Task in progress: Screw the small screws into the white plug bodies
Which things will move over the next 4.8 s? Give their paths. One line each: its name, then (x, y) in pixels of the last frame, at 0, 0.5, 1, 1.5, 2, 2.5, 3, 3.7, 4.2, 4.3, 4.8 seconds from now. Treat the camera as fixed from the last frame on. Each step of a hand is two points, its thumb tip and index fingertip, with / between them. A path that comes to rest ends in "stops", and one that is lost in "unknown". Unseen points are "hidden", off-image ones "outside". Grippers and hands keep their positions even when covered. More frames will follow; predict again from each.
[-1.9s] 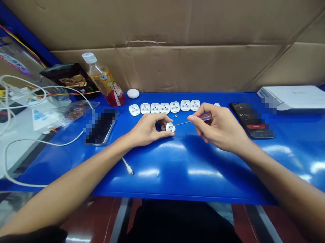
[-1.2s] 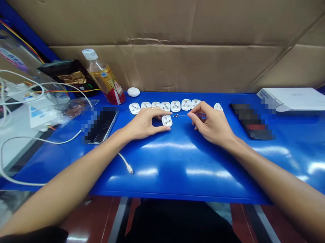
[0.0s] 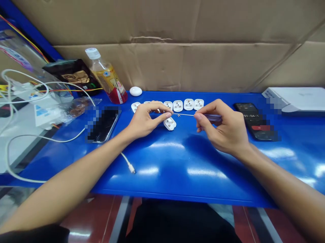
red-handled screwdriver: (197, 116) (197, 117) (198, 116) (197, 119) (195, 125) (196, 124) (196, 124) (195, 125) (193, 128) (193, 129) (196, 127)
small metal screw: (172, 113) (172, 114) (172, 114) (173, 117) (172, 124) stops
left hand: (174, 115)/(173, 114) (174, 116)/(174, 114) (173, 116)/(172, 115) (173, 120)/(175, 115) (173, 131)/(173, 119) (175, 130)/(174, 121) (174, 130)/(174, 122) (175, 131)/(175, 120) (175, 130)/(174, 119) (175, 131)/(175, 120) (174, 130)/(177, 112)
right hand: (196, 115)/(199, 118) (196, 116)/(200, 118) (197, 119)/(201, 110) (199, 123)/(200, 120) (197, 128)/(197, 127) (197, 127)/(198, 127) (197, 128)/(197, 127) (196, 127)/(198, 123) (197, 133)/(194, 134) (197, 134)/(193, 135) (201, 131)/(197, 133)

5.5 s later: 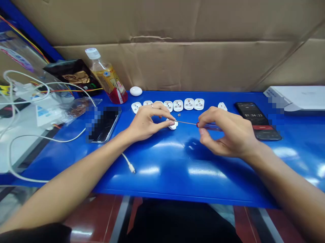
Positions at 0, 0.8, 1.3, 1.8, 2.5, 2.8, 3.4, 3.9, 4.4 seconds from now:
left hand: (176, 123)/(177, 121) (175, 132)/(179, 111) (176, 123)/(178, 120) (176, 123)/(176, 120) (177, 124)/(177, 120) (176, 125)/(176, 115) (174, 130)/(176, 116) stops

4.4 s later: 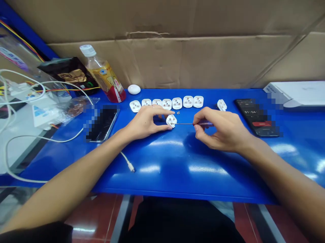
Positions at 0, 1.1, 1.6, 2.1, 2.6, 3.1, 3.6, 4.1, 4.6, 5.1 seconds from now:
left hand: (173, 128)/(176, 114) (174, 129)/(175, 115) (175, 128)/(174, 116) (175, 124)/(177, 118) (176, 123)/(177, 120) (177, 125)/(177, 122) (175, 128)/(175, 114) stops

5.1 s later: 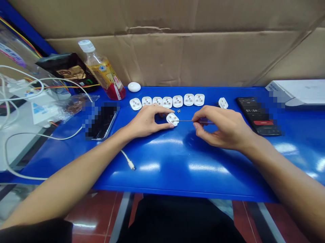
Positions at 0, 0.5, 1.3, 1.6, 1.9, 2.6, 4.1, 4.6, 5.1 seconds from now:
red-handled screwdriver: (195, 121) (196, 120) (197, 119) (199, 121) (199, 119) (198, 118) (195, 117) (200, 109) (196, 110)
right hand: (198, 123)/(194, 124) (196, 123)/(193, 116) (196, 118)/(195, 112) (196, 117)/(196, 113) (195, 116)/(196, 110) (197, 118)/(196, 112) (193, 120)/(191, 120) (196, 108)/(203, 111) (192, 111)/(195, 112)

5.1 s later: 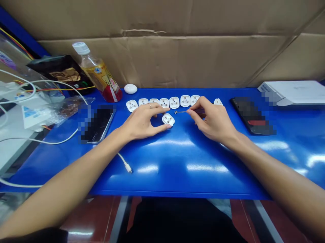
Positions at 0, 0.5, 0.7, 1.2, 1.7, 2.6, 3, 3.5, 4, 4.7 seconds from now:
red-handled screwdriver: (192, 111) (191, 109) (191, 112) (192, 114) (192, 119) (192, 117) stops
small metal screw: (176, 113) (168, 108) (169, 109) (169, 114) (171, 117) (171, 118) (172, 119) (173, 117) stops
left hand: (171, 126)/(172, 110) (171, 116)/(170, 108) (172, 115)/(172, 109) (172, 116)/(171, 115) (170, 119)/(169, 118) (171, 127)/(172, 112) (171, 127)/(173, 113) (172, 127)/(173, 113) (173, 127)/(174, 114) (173, 122)/(175, 113)
right hand: (189, 113)/(192, 113) (190, 110)/(194, 111) (190, 113)/(192, 114) (190, 115)/(193, 117) (192, 123)/(191, 125) (192, 120)/(193, 121) (193, 121)/(192, 122) (198, 122)/(194, 121) stops

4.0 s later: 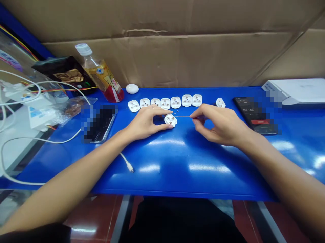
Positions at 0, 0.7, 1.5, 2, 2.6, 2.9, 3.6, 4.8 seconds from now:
left hand: (174, 127)/(175, 114) (174, 121)/(176, 113) (178, 120)/(173, 117) (174, 119)/(173, 114) (174, 120)/(172, 118) (172, 120)/(173, 116) (172, 126)/(175, 111) (172, 126)/(174, 112)

